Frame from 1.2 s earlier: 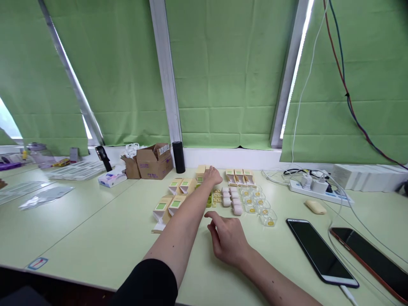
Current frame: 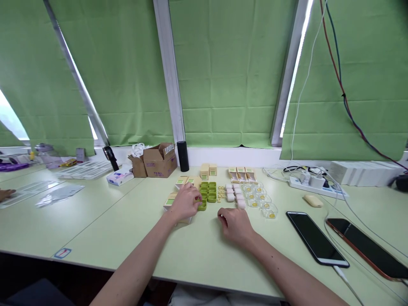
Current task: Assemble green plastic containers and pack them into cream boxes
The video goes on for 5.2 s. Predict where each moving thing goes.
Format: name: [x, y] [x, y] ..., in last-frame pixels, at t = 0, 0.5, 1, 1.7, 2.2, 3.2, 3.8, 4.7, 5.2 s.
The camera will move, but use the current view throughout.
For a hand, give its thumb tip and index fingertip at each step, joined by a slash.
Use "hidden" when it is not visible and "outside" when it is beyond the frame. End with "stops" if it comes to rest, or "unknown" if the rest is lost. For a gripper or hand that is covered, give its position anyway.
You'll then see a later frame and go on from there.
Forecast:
green plastic container: [202, 206] [203, 206] [207, 207] [228, 192] [225, 192] [223, 196] [217, 189] stops
small yellow plastic insert: [219, 200] [219, 200] hidden hidden hidden hidden hidden [228, 198] [232, 192]
left hand: [200, 203]/[201, 204] [199, 210]/[200, 211] [207, 209]/[209, 211] [223, 195]/[226, 183] [223, 198]/[224, 186] [222, 200]/[227, 190] [218, 197]/[215, 184] stops
right hand: [225, 220]/[221, 221] [226, 211]/[224, 212] [225, 211]/[219, 201] [232, 194]/[233, 190] [227, 200]/[229, 188] [229, 197]/[228, 192] [222, 213]/[218, 208] [230, 199]/[229, 201] [233, 193]/[232, 190]

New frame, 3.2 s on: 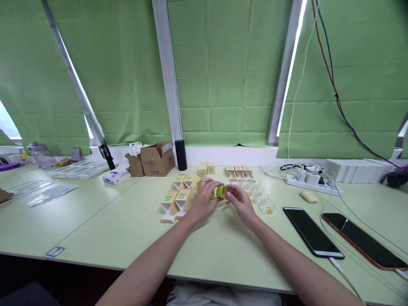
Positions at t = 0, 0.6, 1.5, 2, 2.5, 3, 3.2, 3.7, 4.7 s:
green plastic container: [221, 192] [214, 186] [215, 186] [216, 187] [218, 189] [219, 189] [219, 189] [220, 191] [223, 195]
small yellow plastic insert: hidden hidden [226, 195] [230, 188] [233, 190] [233, 189] [233, 189] [229, 193] [226, 195]
left hand: [220, 197]/[225, 186] [216, 194]/[213, 181] [216, 193]/[213, 181] [218, 195]/[215, 182] [219, 196]/[217, 184] [220, 197]/[218, 184] [220, 197]/[218, 185] [221, 198]/[220, 186] [225, 202]/[226, 188]
right hand: [226, 193]/[226, 188] [220, 209]/[216, 205] [228, 196]/[227, 197] [231, 189]/[230, 186] [237, 183]/[236, 190] [234, 186]/[237, 185] [233, 186]/[236, 185] [229, 191]/[230, 189] [230, 195]/[225, 196]

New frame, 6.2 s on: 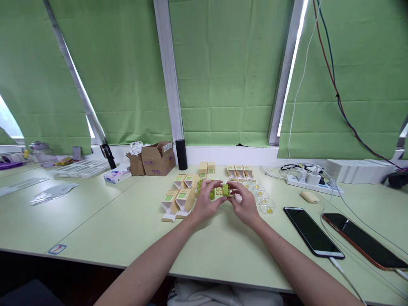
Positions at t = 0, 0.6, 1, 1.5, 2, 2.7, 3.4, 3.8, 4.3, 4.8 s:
left hand: [226, 197]/[223, 183] [223, 192]/[223, 193] [224, 191]/[222, 195] [226, 196]/[223, 183] [226, 201]/[225, 186] [227, 201]/[226, 187] [227, 202]/[227, 188] [223, 197]/[221, 184] [222, 192]/[222, 186] [223, 192]/[223, 194]
right hand: [230, 197]/[227, 185] [229, 198]/[229, 187] [230, 198]/[226, 187] [229, 196]/[227, 186] [230, 195]/[224, 192] [230, 193]/[225, 193] [230, 194]/[225, 196] [232, 198]/[226, 185] stops

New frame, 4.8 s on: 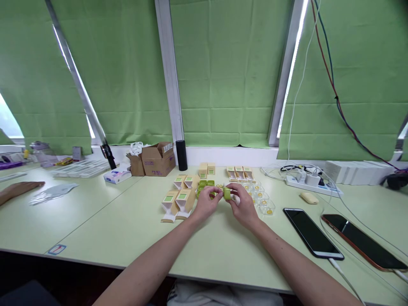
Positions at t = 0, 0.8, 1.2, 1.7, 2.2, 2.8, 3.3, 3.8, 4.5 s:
left hand: [223, 193]/[223, 194] [224, 192]/[222, 195] [224, 191]/[221, 194] [223, 190]/[220, 193] [218, 191]/[218, 185] [223, 197]/[226, 186] [223, 197]/[225, 185] stops

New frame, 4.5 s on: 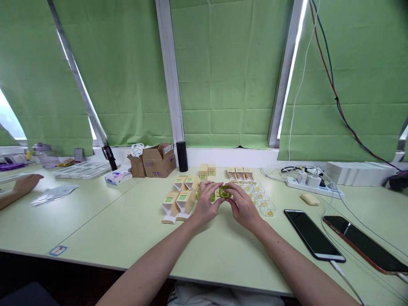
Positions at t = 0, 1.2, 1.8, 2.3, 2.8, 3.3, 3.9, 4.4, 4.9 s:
green plastic container: [225, 192] [224, 193] [216, 187] [216, 187] [216, 188] [217, 189] [218, 190] [221, 193] [223, 194]
pale pink plastic piece: hidden hidden [238, 203] [240, 197] [235, 187] [233, 191] [232, 191] [229, 194] [229, 195]
left hand: [224, 198]/[224, 184] [224, 199]/[225, 187] [221, 195]/[215, 183] [221, 196]/[214, 183] [222, 197]/[215, 184] [222, 198]/[216, 184] [221, 198]/[218, 185] [223, 201]/[222, 188] [225, 203]/[223, 188]
right hand: [230, 198]/[223, 193] [237, 186]/[233, 192] [243, 204]/[239, 199] [236, 197]/[236, 195] [238, 187]/[236, 187] [232, 195]/[234, 188] [231, 194]/[231, 187] [228, 194]/[227, 193] [227, 194]/[227, 194]

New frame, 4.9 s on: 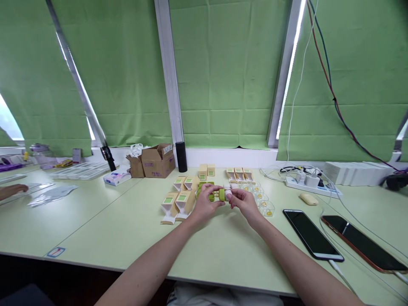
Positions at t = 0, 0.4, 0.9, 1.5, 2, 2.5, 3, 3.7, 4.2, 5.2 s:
left hand: [225, 204]/[223, 189] [227, 205]/[223, 190] [227, 199]/[225, 185] [225, 197]/[222, 182] [226, 195]/[228, 186] stops

